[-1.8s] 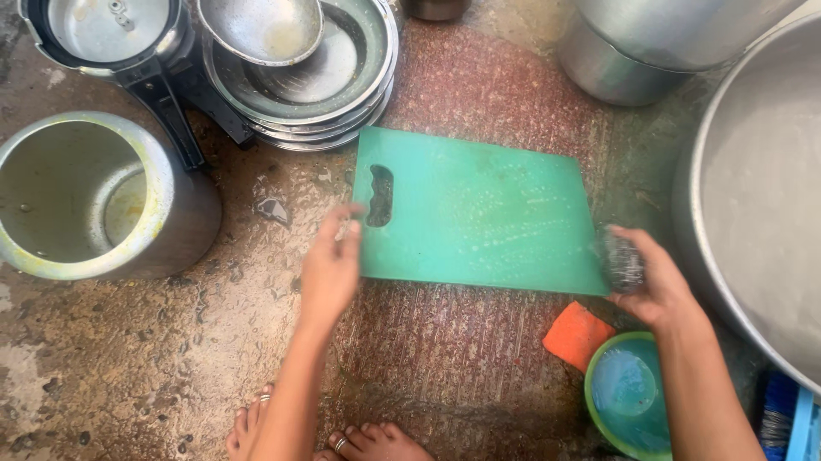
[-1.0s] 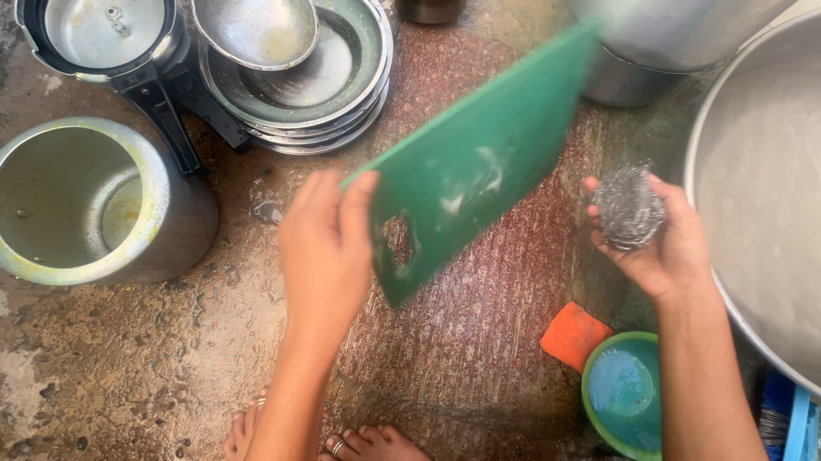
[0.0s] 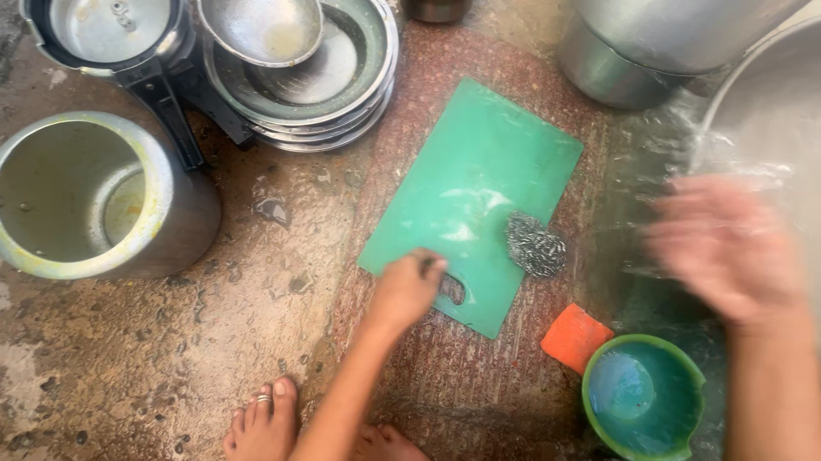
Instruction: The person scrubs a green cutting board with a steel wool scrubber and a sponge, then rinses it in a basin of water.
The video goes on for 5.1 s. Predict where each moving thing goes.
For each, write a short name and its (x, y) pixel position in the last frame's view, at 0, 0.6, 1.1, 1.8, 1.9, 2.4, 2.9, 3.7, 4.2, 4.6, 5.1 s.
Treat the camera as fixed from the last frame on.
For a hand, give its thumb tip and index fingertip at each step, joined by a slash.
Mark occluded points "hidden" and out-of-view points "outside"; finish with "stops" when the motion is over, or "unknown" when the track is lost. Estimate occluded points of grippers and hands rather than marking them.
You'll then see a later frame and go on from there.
steel wool scrubber: (536, 246) (497, 214) (484, 213) (520, 238) (467, 224) (498, 245) (491, 257) (473, 265) (491, 248) (479, 262) (591, 281)
left hand: (444, 263)/(440, 260) (441, 294)/(380, 223) (439, 298)/(379, 223) (439, 296)/(380, 222) (436, 298)/(379, 223) (437, 297)/(377, 223) (439, 298)/(379, 224) (436, 303)/(379, 226) (437, 305)/(381, 223) (440, 303)/(382, 223) (433, 286)/(391, 204)
right hand: (651, 215)/(621, 195) (496, 234)/(503, 205) (482, 231)/(485, 205) (511, 243)/(521, 221) (464, 238)/(473, 213) (491, 254)/(501, 228) (490, 267)/(497, 241) (476, 282)/(479, 252) (497, 270)/(492, 244) (482, 288)/(486, 260) (580, 289)/(594, 260)

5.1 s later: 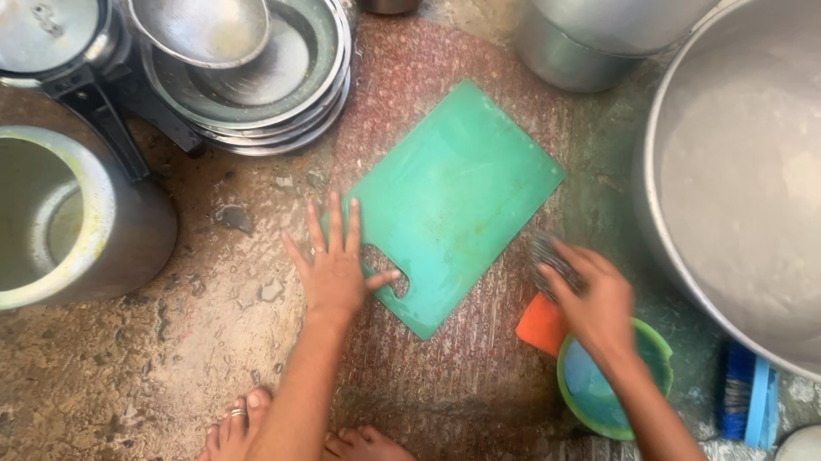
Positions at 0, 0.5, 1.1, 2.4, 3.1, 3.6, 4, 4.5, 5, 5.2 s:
green cutting board: (444, 207) (445, 187) (439, 194) (442, 195) (442, 194) (441, 194) (438, 193) (430, 186) (468, 217) (468, 214)
steel wool scrubber: (553, 262) (598, 358) (557, 289) (435, 220) (444, 247) (435, 233) (407, 183) (410, 185) (454, 254) (452, 227)
left hand: (400, 278)/(351, 198) (426, 252)/(378, 206) (420, 283)/(377, 209) (429, 290)/(379, 209) (426, 290)/(380, 209) (427, 293)/(379, 210) (424, 292)/(376, 209) (420, 296)/(377, 211) (416, 257)/(412, 198) (435, 271)/(412, 198)
right hand: (543, 272)/(556, 241) (582, 370)/(597, 341) (582, 280)/(558, 276) (435, 237)/(432, 221) (442, 259)/(437, 242) (440, 254)/(435, 235) (410, 200)/(409, 187) (412, 197)/(415, 185) (448, 276)/(452, 257) (451, 234)/(454, 224)

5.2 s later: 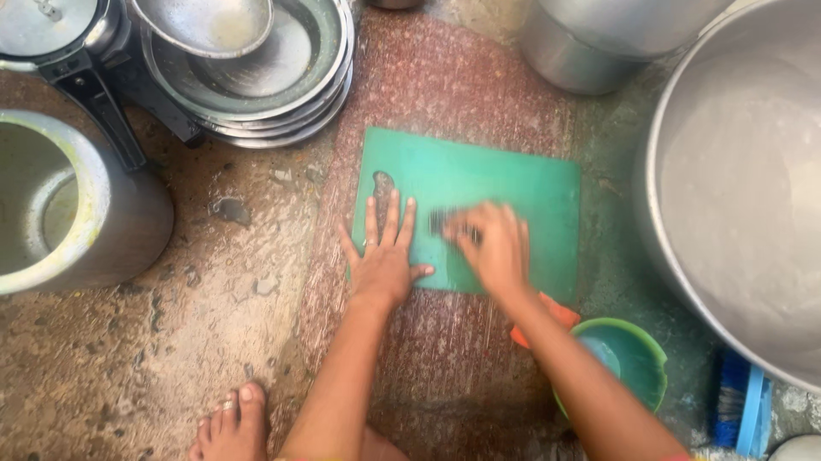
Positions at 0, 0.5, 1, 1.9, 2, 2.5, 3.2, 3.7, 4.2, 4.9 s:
green cutting board: (466, 214) (462, 203) (458, 203) (463, 203) (462, 203) (464, 201) (446, 170) (440, 176) stops
steel wool scrubber: (450, 227) (448, 236) (450, 246) (491, 169) (492, 207) (502, 173) stops
left hand: (432, 271)/(410, 197) (419, 261)/(405, 189) (424, 264)/(406, 189) (423, 264)/(406, 191) (423, 263)/(406, 190) (424, 264)/(406, 190) (421, 264)/(402, 186) (417, 264)/(400, 189) (414, 246)/(403, 191) (371, 115)/(355, 110)
right hand: (449, 234)/(452, 224) (458, 249)/(456, 236) (458, 263)/(455, 249) (487, 178)/(494, 168) (488, 221)/(493, 210) (495, 184)/(502, 175) (517, 161)/(522, 143) (735, 160)/(711, 152) (468, 176)/(445, 158) outside/(256, 444)

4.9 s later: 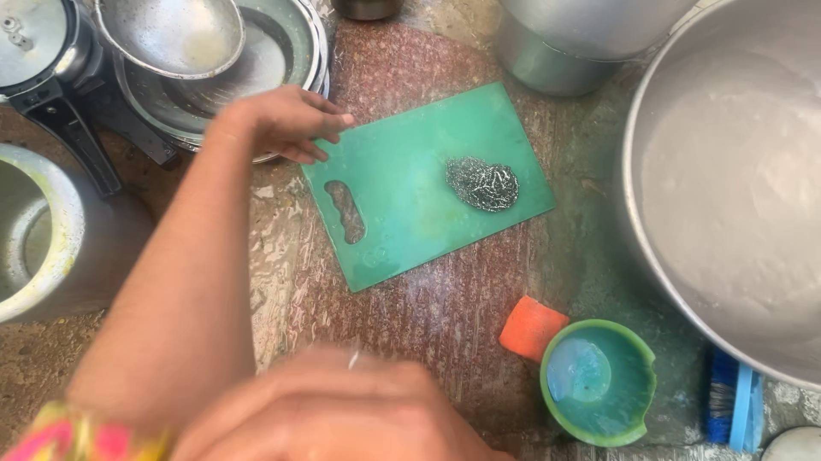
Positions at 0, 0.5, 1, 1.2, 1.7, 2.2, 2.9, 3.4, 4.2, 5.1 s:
green cutting board: (427, 183) (427, 183) (427, 183) (427, 183) (431, 182) (430, 183) (424, 193) (414, 222) stops
steel wool scrubber: (482, 184) (482, 184) (482, 184) (482, 184) (466, 176) (442, 200) (443, 228) (431, 255) (443, 211) (439, 216)
left hand: (353, 124)/(339, 119) outside (273, 4)/(289, 11) (336, 134)/(333, 136) (355, 236)/(323, 194) (353, 239)/(323, 191) (345, 246)/(315, 194) (399, 263)/(344, 211) (425, 279)/(352, 214) (423, 280)/(352, 215)
right hand: outside (248, 440)/(236, 438) (258, 438)/(243, 424) (342, 311)/(335, 291) (456, 189)/(461, 164) (443, 213)/(448, 184) (437, 248)/(443, 219) (423, 272)/(422, 247) (444, 223)/(438, 211) (442, 228)/(436, 216)

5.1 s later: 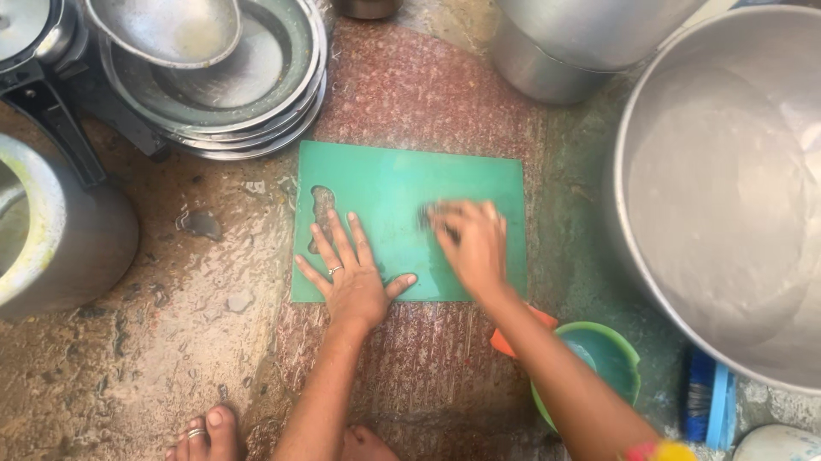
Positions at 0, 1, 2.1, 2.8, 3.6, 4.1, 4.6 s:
steel wool scrubber: (436, 218) (396, 208) (388, 224) (424, 269) (516, 248) (487, 256) (597, 271)
orange sponge: (521, 333) (521, 333) (521, 333) (521, 333) (521, 333) (521, 333) (508, 323)
right hand: (437, 230)/(431, 218) (399, 216)/(394, 204) (390, 230)/(386, 220) (423, 280)/(419, 267) (507, 250)/(510, 237) (480, 266)/(480, 256) (515, 319)/(517, 305)

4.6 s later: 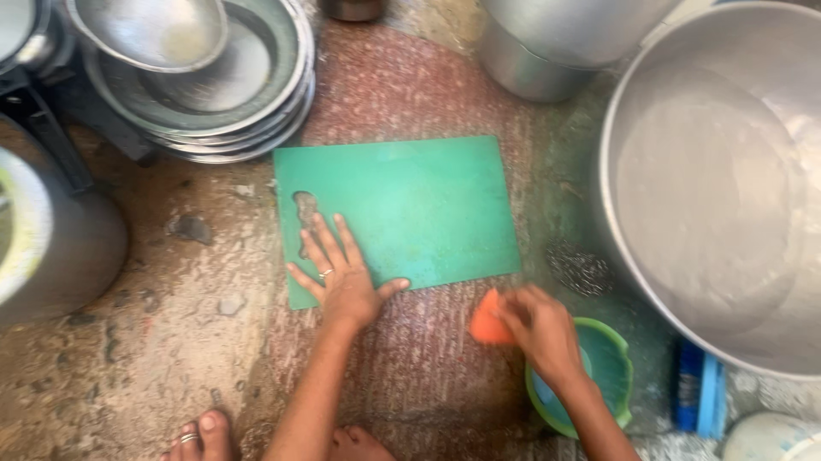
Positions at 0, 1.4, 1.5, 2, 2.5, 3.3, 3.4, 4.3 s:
orange sponge: (491, 319) (607, 328) (562, 278) (467, 215) (459, 176) (313, 171) (318, 169) (503, 252)
left hand: (407, 285)/(330, 216) (409, 286)/(329, 214) (405, 291)/(327, 217) (391, 305)/(335, 214) (391, 309)/(339, 217) (386, 305)/(345, 219) (386, 304)/(337, 218) (392, 311)/(329, 219)
right hand: (501, 315)/(503, 301) (603, 343)/(593, 315) (554, 296)/(546, 266) (450, 247)/(445, 215) (443, 193)/(445, 159) (323, 202)/(305, 174) (340, 203)/(320, 169) (498, 278)/(488, 246)

